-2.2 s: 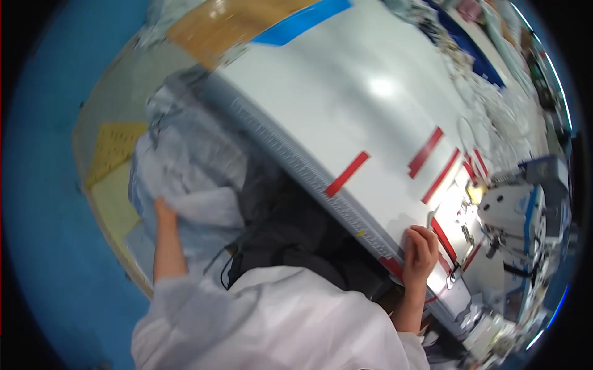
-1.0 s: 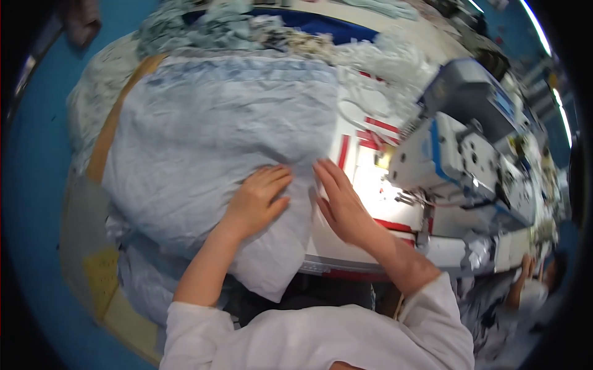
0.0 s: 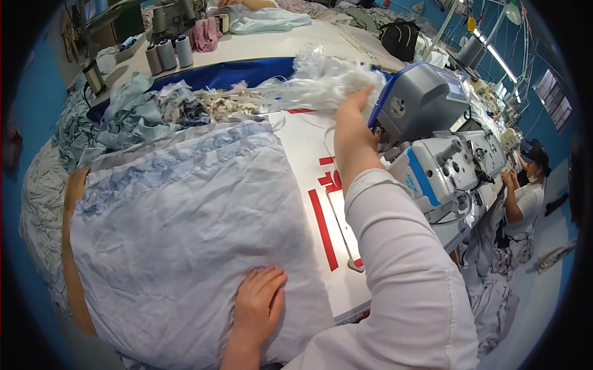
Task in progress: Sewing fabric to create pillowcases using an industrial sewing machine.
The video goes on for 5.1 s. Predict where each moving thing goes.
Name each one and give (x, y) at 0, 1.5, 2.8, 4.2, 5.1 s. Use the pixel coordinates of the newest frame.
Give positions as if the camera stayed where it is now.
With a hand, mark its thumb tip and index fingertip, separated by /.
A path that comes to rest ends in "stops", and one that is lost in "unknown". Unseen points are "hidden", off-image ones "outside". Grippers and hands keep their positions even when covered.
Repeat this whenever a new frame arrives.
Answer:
light blue and gray fabric: (195, 250) (196, 271) (211, 259) (170, 360) (171, 136)
bundle of white ribbons: (324, 83) (327, 102) stops
left hand: (281, 290)/(284, 277) (133, 353)/(130, 349) (137, 281)/(106, 274) (86, 357)/(91, 298) unknown
right hand: (348, 109)/(354, 97) (295, 287)/(280, 276) (256, 260)/(250, 229) (304, 347)/(300, 316) (41, 106)/(35, 80)

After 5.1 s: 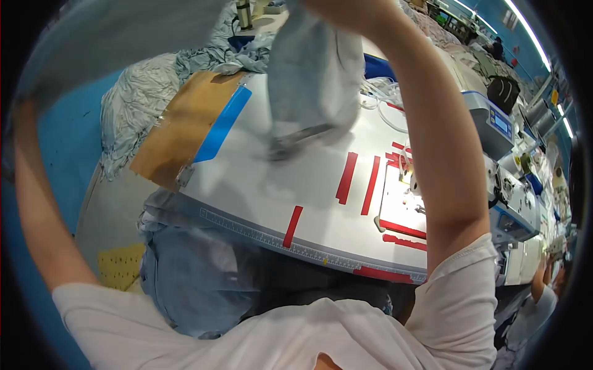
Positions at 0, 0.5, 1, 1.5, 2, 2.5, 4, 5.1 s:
light blue and gray fabric: (306, 74) (275, 193) (276, 210) (279, 207) (285, 203) (281, 200) (273, 203) (269, 211)
left hand: (32, 137)/(39, 133) (98, 197)/(104, 197) (250, 187)/(247, 164) (260, 175)/(260, 165) (278, 179)/(277, 174) (272, 177)/(266, 175) (255, 180)/(254, 175) (254, 188)/(249, 184)
right hand: (276, 16)/(270, 3) (276, 246)/(264, 223) (282, 235)/(280, 203) (291, 161)/(295, 141) (292, 166)/(295, 157) (290, 179)/(280, 158) (280, 154)/(282, 148) (264, 183)/(271, 160)

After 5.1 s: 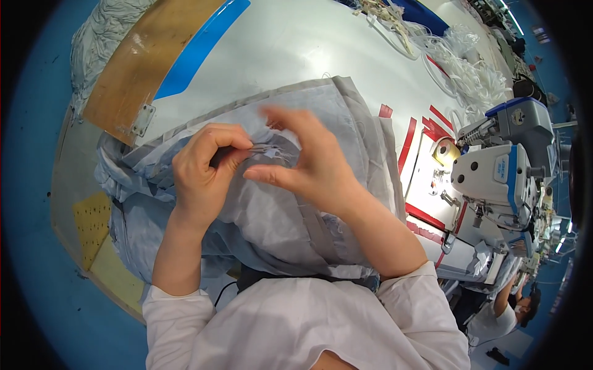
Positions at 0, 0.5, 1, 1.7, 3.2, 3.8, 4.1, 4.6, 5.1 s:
light blue and gray fabric: (269, 190) (297, 248) (290, 265) (355, 241) (336, 279) (343, 277) (342, 281) (336, 276) (335, 274)
left hand: (245, 149)/(238, 144) (171, 246)/(175, 231) unknown
right hand: (264, 145)/(280, 105) (472, 209)/(461, 198) (382, 246)/(388, 231) (461, 320)/(459, 315) (481, 321)/(478, 316) (482, 316)/(479, 311) (481, 317)/(478, 312) (476, 313)/(472, 308) (475, 312)/(472, 308)

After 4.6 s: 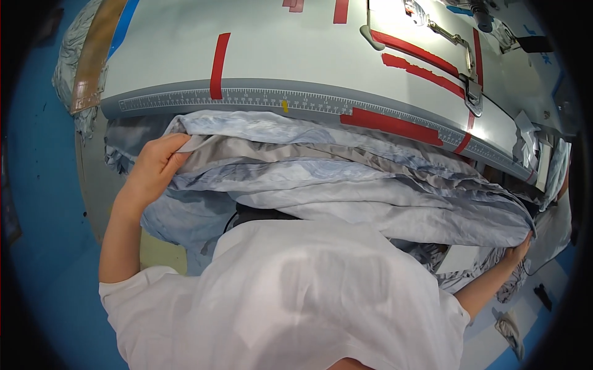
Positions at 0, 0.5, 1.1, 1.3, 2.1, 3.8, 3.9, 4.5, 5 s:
light blue and gray fabric: (343, 176) (341, 174) (338, 178) (336, 175) (341, 177) (327, 173) (322, 174) (319, 172) (328, 160)
left hand: (189, 155)/(190, 148) (192, 161)/(209, 169) (207, 220)/(214, 203) (203, 210)/(206, 198) (234, 197)/(239, 177) (138, 163)/(134, 157) (126, 157)/(123, 155) (100, 150)/(99, 145) (86, 120)/(85, 119)

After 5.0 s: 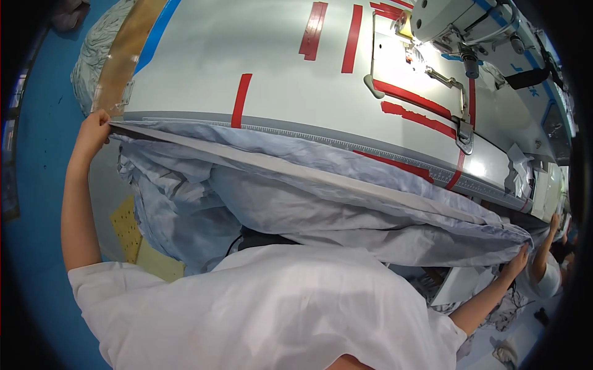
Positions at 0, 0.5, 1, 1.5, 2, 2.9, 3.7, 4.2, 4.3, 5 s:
light blue and gray fabric: (329, 194) (313, 167) (299, 158) (321, 163) (333, 204) (324, 204) (265, 165) (275, 155) (304, 174) (337, 197)
left hand: (109, 127)/(108, 126) (121, 88)/(122, 88) (143, 80)/(148, 77) (126, 94)/(128, 91) (96, 136)/(101, 132) (73, 149)/(77, 140) (129, 129)/(127, 131) (120, 134)/(123, 136) (116, 135)/(121, 135) (105, 127)/(109, 127)
right hand: (527, 246)/(523, 243) (525, 235)/(521, 233) (525, 233)/(520, 234) (520, 237)/(519, 235) (459, 231)/(464, 228) (434, 221)/(435, 214) (458, 174)/(460, 171) stops

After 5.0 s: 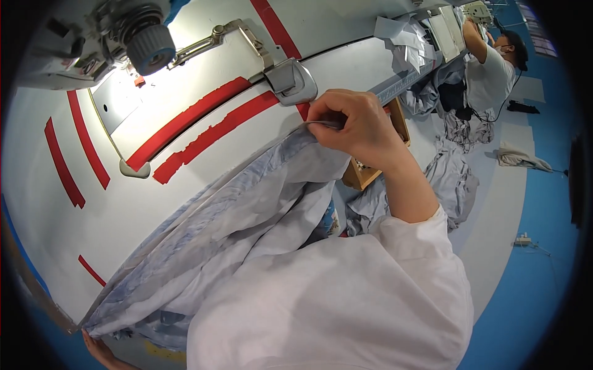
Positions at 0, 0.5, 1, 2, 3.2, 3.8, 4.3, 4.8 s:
light blue and gray fabric: (236, 222) (243, 227) (303, 192) (312, 182) (321, 176) (321, 172) (322, 172) hidden
orange pencil: hidden hidden hidden hidden (438, 70) (426, 77) (422, 83) (420, 77)
right hand: (318, 127)/(318, 121) (313, 129)/(313, 120) (306, 130)/(306, 118) (339, 146)/(341, 146) (413, 60)/(400, 63) (401, 67)/(392, 71) (399, 71)/(390, 75) (391, 68)/(387, 72)

